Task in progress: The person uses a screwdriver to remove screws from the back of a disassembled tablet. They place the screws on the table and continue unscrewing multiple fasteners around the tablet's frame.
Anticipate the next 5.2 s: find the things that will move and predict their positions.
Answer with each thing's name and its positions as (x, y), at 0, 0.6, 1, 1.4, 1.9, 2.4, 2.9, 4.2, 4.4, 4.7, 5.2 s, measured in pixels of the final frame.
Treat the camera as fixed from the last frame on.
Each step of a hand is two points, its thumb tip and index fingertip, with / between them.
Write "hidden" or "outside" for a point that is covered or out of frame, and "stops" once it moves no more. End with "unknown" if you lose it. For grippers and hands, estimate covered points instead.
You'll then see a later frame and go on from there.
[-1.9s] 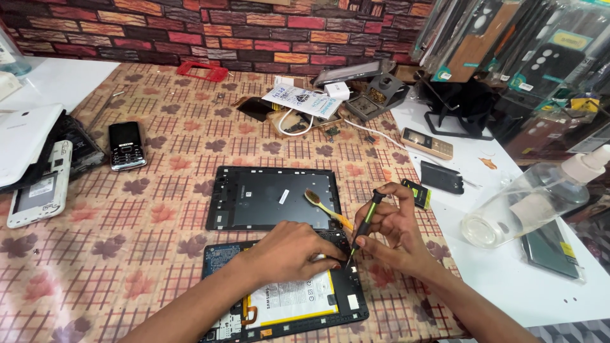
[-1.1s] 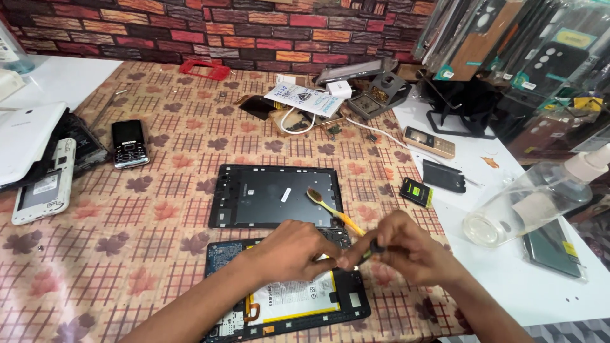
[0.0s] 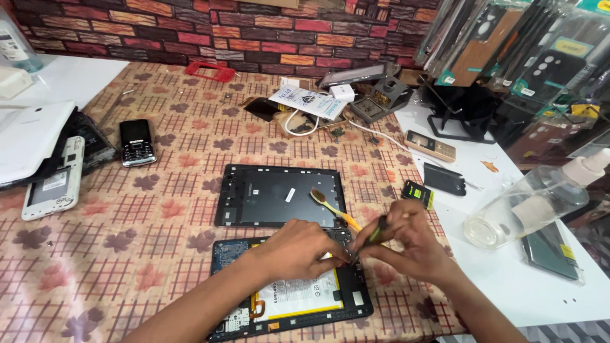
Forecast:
black and green screwdriver: (373, 236) (364, 184) (319, 165) (321, 166) (333, 165) (358, 194) (361, 245) (359, 263) (353, 257) (360, 254) (363, 250)
left hand: (335, 267)/(344, 265) (353, 315)/(329, 300) (350, 325)/(328, 302) (339, 282)/(327, 275) (299, 217)/(301, 206) (317, 248)/(328, 242) (331, 276)/(341, 271) (330, 277)/(334, 275) (331, 274)/(352, 250) (301, 233)/(314, 228) (277, 207)/(282, 204)
right hand: (372, 251)/(388, 224) (362, 194)/(386, 151) (312, 178)/(333, 136) (316, 177)/(340, 138) (321, 176)/(353, 134) (346, 211)/(375, 159) (352, 265)/(374, 218) (356, 283)/(368, 256) (357, 268)/(364, 253) (361, 261)/(376, 246) (357, 269)/(384, 230)

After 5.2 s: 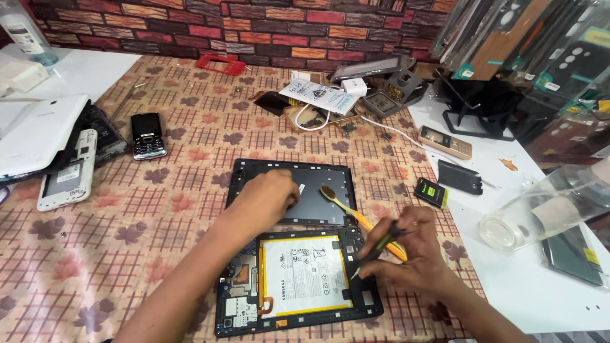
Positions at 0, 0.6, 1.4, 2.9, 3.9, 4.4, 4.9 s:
black and green screwdriver: (376, 249) (388, 180) (375, 181) (377, 181) (391, 261) (387, 272) (386, 275)
left hand: (288, 201)/(293, 199) (314, 204)/(318, 198) (327, 213)/(336, 208) (328, 216)/(339, 209) (356, 302)/(366, 294) (353, 311)/(359, 301) (356, 314)/(364, 302)
right hand: (370, 267)/(400, 228) (382, 193)/(411, 150) (367, 192)/(406, 159) (369, 194)/(407, 159) (392, 280)/(396, 235) (395, 294)/(395, 259) (397, 298)/(395, 262)

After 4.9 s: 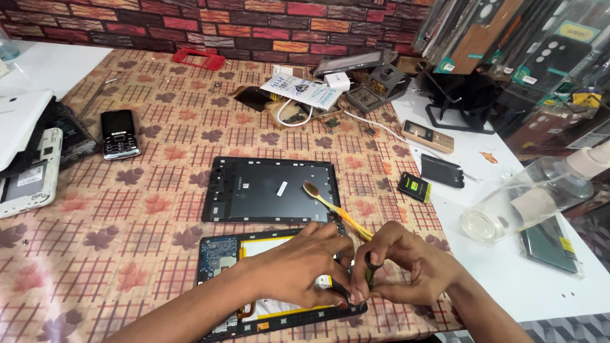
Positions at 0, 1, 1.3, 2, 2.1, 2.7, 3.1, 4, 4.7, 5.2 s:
black and green screwdriver: (368, 272) (378, 277) (376, 277) (371, 280) (372, 269) (374, 271) (368, 213) (353, 190) (352, 206) (376, 183)
yellow and orange toothbrush: (345, 215) (345, 215) (345, 215) (345, 215) (345, 215) (345, 215) (345, 215) (345, 215) (338, 212) (370, 197)
left hand: (340, 312)/(348, 300) (335, 310)/(346, 297) (336, 311)/(348, 301) (336, 307)/(348, 299) (338, 294)/(351, 288) (298, 189)/(301, 184) (317, 227)/(320, 217) (314, 232)/(318, 221) (238, 174)/(256, 162) (240, 188)/(251, 163)
right hand: (379, 295)/(376, 259) (376, 298)/(395, 260) (376, 300)/(391, 264) (369, 305)/(382, 272) (363, 300)/(371, 247) (373, 299)/(391, 253) (365, 234)/(384, 191) (345, 207)/(371, 169) (342, 220)/(344, 176) (372, 203)/(377, 167)

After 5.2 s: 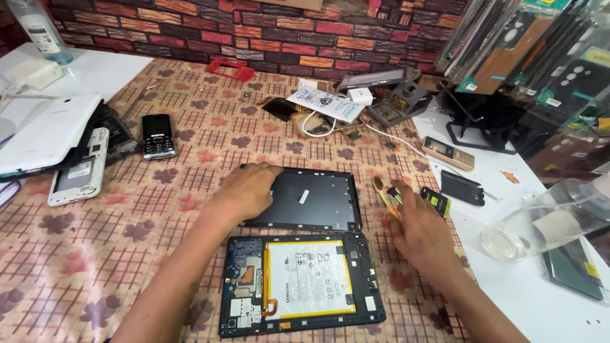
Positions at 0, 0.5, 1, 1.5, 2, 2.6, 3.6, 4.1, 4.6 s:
black and green screwdriver: (396, 196) (391, 193) (372, 174) (373, 185) (361, 190) (378, 194) stops
left hand: (264, 194)/(276, 171) (271, 197)/(274, 190) (276, 191)/(277, 184) (267, 196)/(268, 191) (300, 209)/(302, 200) (325, 220)/(334, 215) stops
right hand: (392, 217)/(399, 181) (385, 207)/(406, 161) (364, 186)/(394, 136) (363, 196)/(393, 151) (354, 204)/(385, 155) (364, 201)/(411, 174) (365, 203)/(411, 176) (364, 204)/(412, 178) (364, 205)/(414, 180)

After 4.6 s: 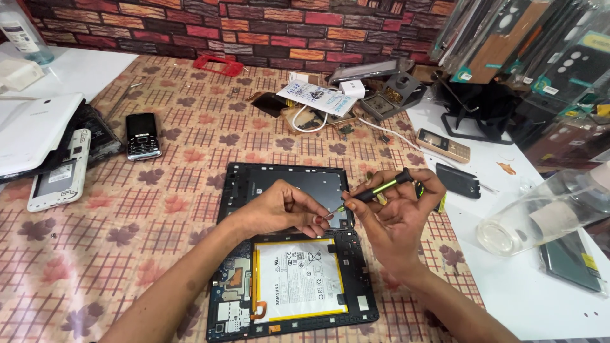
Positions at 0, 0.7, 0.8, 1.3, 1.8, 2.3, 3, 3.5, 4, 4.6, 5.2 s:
black and green screwdriver: (371, 192) (369, 194) (373, 191) (380, 219) (381, 250) (371, 272) (365, 285) (364, 292) (377, 325) (368, 302) (371, 295)
left hand: (316, 219)/(328, 215) (314, 224)/(334, 207) (312, 226)/(336, 205) (335, 268)/(344, 253) (340, 293)/(356, 278) (330, 330)/(357, 281) (331, 328)/(357, 286) (329, 332)/(354, 290) (322, 328)/(363, 280) (323, 325)/(359, 281) (327, 328)/(360, 281)
right hand: (355, 201)/(405, 175) (353, 202)/(403, 174) (359, 202)/(412, 169) (369, 235)/(401, 193) (368, 282)/(388, 223) (364, 315)/(383, 247) (356, 324)/(374, 265) (357, 329)/(375, 274) (364, 327)/(383, 297) (364, 324)/(387, 283) (355, 317)/(381, 277)

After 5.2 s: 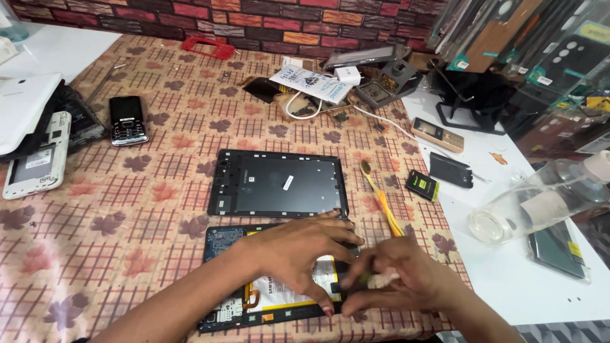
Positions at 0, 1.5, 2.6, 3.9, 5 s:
black and green screwdriver: (362, 280) (358, 264) (354, 190) stops
left hand: (318, 313)/(351, 267) (316, 220)/(335, 216) (319, 223)/(318, 222) (321, 225)/(324, 221) (321, 221)/(326, 221)
right hand: (346, 303)/(372, 263) (350, 298)/(369, 242) (346, 200)/(373, 167) (352, 202)/(374, 168) (356, 199)/(379, 169)

